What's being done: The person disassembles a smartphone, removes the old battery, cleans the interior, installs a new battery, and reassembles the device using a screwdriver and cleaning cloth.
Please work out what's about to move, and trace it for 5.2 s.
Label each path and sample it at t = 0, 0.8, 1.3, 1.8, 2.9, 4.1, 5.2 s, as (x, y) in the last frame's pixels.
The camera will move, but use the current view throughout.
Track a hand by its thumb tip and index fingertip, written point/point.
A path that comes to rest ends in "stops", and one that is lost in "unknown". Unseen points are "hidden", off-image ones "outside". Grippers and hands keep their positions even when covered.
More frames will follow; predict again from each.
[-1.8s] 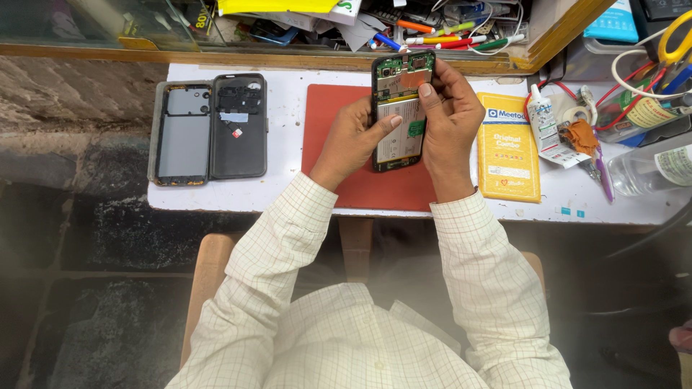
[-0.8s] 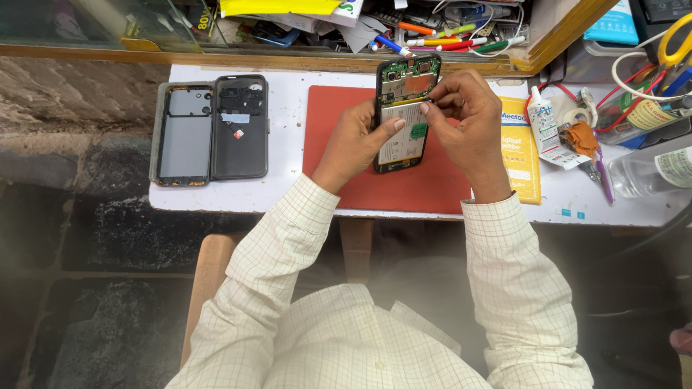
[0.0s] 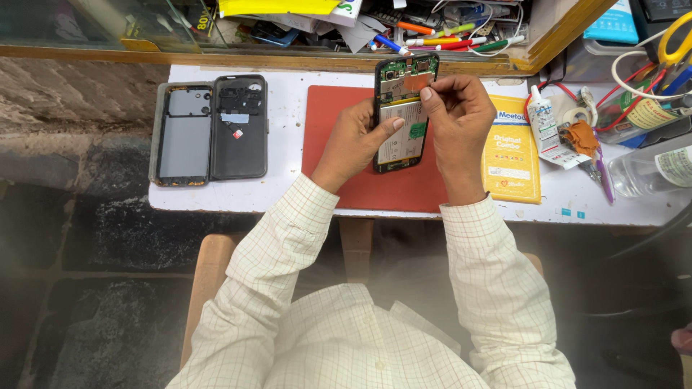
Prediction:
opened smartphone: (403, 113) (403, 114) (404, 119) (406, 121) (397, 121) (390, 160) (399, 145)
left hand: (400, 120)/(402, 112) (399, 121)/(403, 110) (397, 110)/(398, 97) (397, 119)/(399, 102) (417, 111)/(410, 102) (363, 168)/(366, 155) (359, 175)/(341, 104)
right hand: (424, 91)/(436, 86) (411, 133)/(416, 108) (405, 146)/(411, 121) (406, 148)/(414, 124) (401, 149)/(409, 125) (369, 174)/(380, 140) (448, 157)/(443, 157)

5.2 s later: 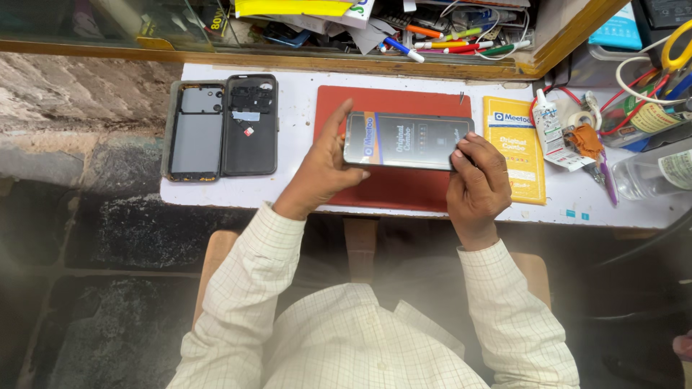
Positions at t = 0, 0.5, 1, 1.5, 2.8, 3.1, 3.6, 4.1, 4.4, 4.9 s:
opened smartphone: (409, 142) (409, 140) (393, 139) (390, 141) (387, 140) (390, 142) stops
left hand: (370, 171)/(352, 101) (363, 145)/(353, 101) (353, 141)/(351, 115) (355, 144)/(353, 118) (355, 145)/(353, 118) (355, 145)/(351, 118) (357, 145)/(353, 117) (353, 144)/(352, 119) (350, 146)/(347, 121) (355, 151)/(356, 127)
right hand: (457, 154)/(452, 154) (452, 162)/(445, 155) (443, 120)/(443, 109) (405, 120)/(436, 121) (379, 119)/(404, 101) (331, 118)/(376, 71) (414, 122)/(450, 91) (339, 100)/(341, 70) (304, 73)/(310, 44) (425, 154)/(426, 131)

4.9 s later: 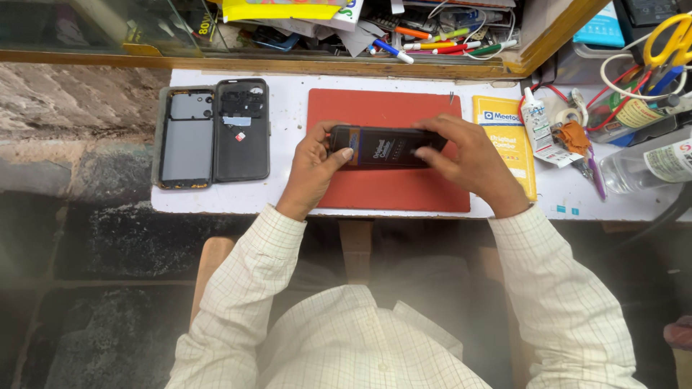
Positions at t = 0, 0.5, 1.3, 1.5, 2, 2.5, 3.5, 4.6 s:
opened smartphone: (387, 147) (389, 155) (392, 160) (392, 158) (394, 160) (384, 161) (392, 165) (386, 158)
orange cleaning cloth: (573, 137) (573, 137) (573, 137) (573, 137) (573, 137) (573, 137) (573, 137) (603, 120)
left hand: (351, 153)/(351, 129) (333, 164)/(352, 156) (382, 170)/(384, 152) (381, 174)/(380, 154) (377, 175)/(377, 147) (359, 184)/(353, 153) (330, 187)/(335, 160) (258, 216)/(255, 214)
right hand: (421, 154)/(421, 131) (424, 169)/(417, 168) (415, 171)/(416, 148) (415, 175)/(416, 151) (415, 172)/(416, 151) (378, 157)/(365, 149) (391, 180)/(369, 173) (605, 131)/(609, 121)

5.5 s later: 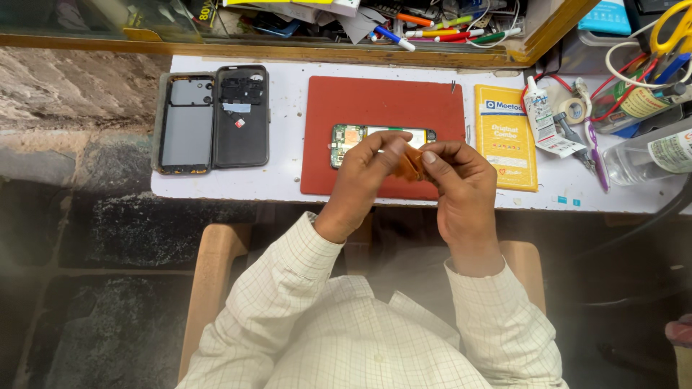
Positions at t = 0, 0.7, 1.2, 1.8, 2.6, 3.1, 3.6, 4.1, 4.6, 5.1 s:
orange cleaning cloth: (409, 163) outside outside outside (370, 173) (376, 176) (298, 174) (286, 185) (307, 172) (325, 167)
grey precision screwdriver: (574, 143) (574, 143) (574, 143) (574, 143) (574, 143) (574, 143) (574, 143) (564, 127) (478, 146) (375, 169)
left hand: (401, 149)/(410, 146) (412, 182)/(424, 183) (363, 203)/(374, 208) (362, 208)/(373, 212) (369, 139)/(380, 138) (376, 159)/(379, 141) (301, 165)/(303, 164) (292, 176)/(294, 174) (316, 161)/(317, 163) (331, 156)/(329, 157)
right hand: (430, 155)/(429, 149) outside outside outside (392, 155)/(389, 144) (389, 152)/(384, 150) (600, 147)/(606, 135) (591, 152)/(586, 138) (616, 149)/(630, 134) (361, 175)/(365, 162)

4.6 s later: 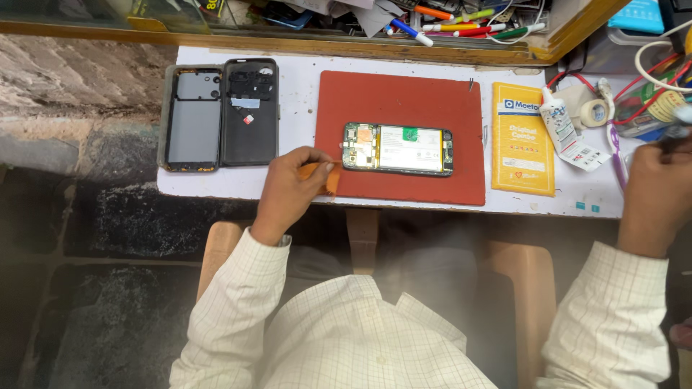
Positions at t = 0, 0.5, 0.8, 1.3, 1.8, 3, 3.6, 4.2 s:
orange cleaning cloth: (321, 176) (341, 170) (341, 170) (341, 172) (350, 173) (201, 96) (208, 92) (204, 99)
grey precision screwdriver: (510, 155) (401, 181) (393, 180) (390, 178) (424, 179) (283, 83) (223, 58) (227, 51)
left hand: (330, 163)/(331, 164) (346, 157)/(343, 157) (347, 157)/(346, 157) (348, 159)/(347, 157) (357, 160)/(355, 158) (205, 78)/(204, 76) (214, 77)/(212, 76) (213, 85)/(212, 81)
right hand: (648, 156)/(665, 141) (377, 178)/(382, 165) (370, 177)/(374, 160) (369, 176)/(372, 160) (405, 176)/(407, 162) (280, 83)/(280, 77) (223, 66)/(230, 60) (230, 58)/(235, 52)

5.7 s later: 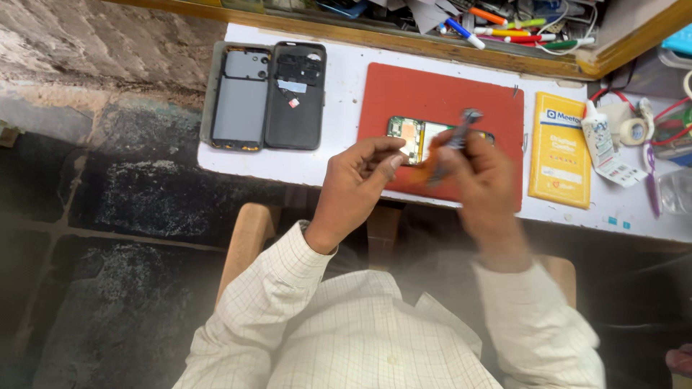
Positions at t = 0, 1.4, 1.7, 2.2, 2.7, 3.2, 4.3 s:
orange cleaning cloth: (432, 165) (586, 150) (589, 150) (597, 158) stops
grey precision screwdriver: (455, 144) (576, 137) stops
black and grey motherboard cover plate: (298, 68) (302, 65) (302, 62) (383, 133) (420, 134) (413, 137) (403, 140)
left hand: (397, 158)/(401, 143) (306, 86)/(304, 54) (301, 81)/(305, 41) (369, 132)/(379, 128) (376, 138)/(391, 125) (379, 159)/(396, 143) (403, 158)/(405, 123)
right hand: (447, 152)/(441, 144) (558, 168)/(572, 154) (570, 169)/(580, 158) (508, 174)/(502, 147) (434, 132)/(439, 112) (419, 136)/(423, 119) (419, 153)/(419, 129)

